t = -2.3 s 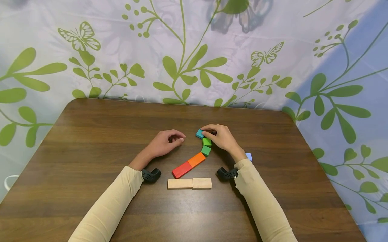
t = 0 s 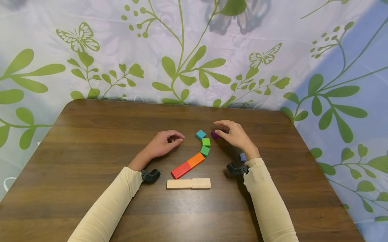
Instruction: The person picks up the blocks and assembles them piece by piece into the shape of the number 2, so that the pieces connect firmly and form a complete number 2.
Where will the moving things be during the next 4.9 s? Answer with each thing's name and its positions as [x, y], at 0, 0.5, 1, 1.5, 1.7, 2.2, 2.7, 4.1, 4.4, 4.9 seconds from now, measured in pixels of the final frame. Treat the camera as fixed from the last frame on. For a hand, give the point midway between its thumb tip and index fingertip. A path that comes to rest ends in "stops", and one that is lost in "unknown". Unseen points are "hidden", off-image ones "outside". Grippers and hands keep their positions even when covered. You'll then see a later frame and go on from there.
purple rectangular block: [215, 134] [215, 134] [220, 133] [220, 133] [220, 133] [219, 131] [212, 129] [191, 136] stops
right hand: [218, 128] [222, 133] [225, 134] [225, 134] [225, 134] [224, 133] [218, 131] [196, 139] [195, 139] [196, 135]

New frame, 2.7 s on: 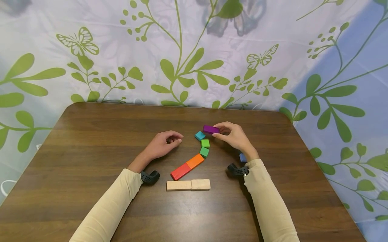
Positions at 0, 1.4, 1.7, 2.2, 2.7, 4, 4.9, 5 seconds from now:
purple rectangular block: [211, 130] [189, 137] [189, 137] [188, 135] stops
left hand: [184, 140] [185, 138] [186, 139] [186, 136] [186, 135] stops
right hand: [216, 132] [195, 140] [194, 140] [195, 136] [197, 134] [208, 129] stops

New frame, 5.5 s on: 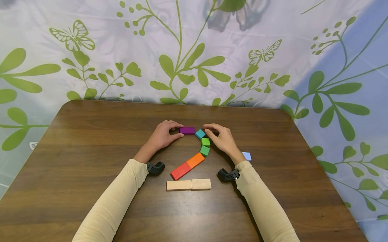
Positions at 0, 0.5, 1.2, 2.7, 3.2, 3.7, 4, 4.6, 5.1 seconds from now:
light blue cube: [247, 157] [247, 157] [247, 157] [247, 157] [247, 157] [245, 157] [245, 156] [242, 154] [235, 146]
right hand: [208, 129] [207, 129] [208, 129] [237, 143] [244, 151] [247, 155] [247, 157] [244, 155] [237, 147]

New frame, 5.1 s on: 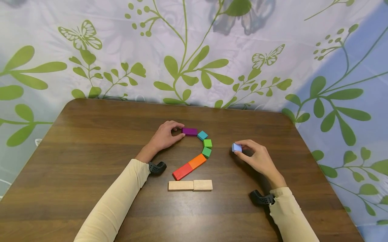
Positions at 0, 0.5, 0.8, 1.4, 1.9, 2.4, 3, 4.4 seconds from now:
light blue cube: [237, 148] [228, 140] [218, 137] [203, 135] [195, 134] [192, 134] [189, 134] [178, 129]
left hand: [187, 131] [187, 130] [187, 130] [190, 134] [192, 136] [191, 137] [190, 135] [179, 129]
right hand: [239, 149] [229, 142] [220, 138] [205, 136] [198, 136] [194, 136] [194, 135] [206, 136]

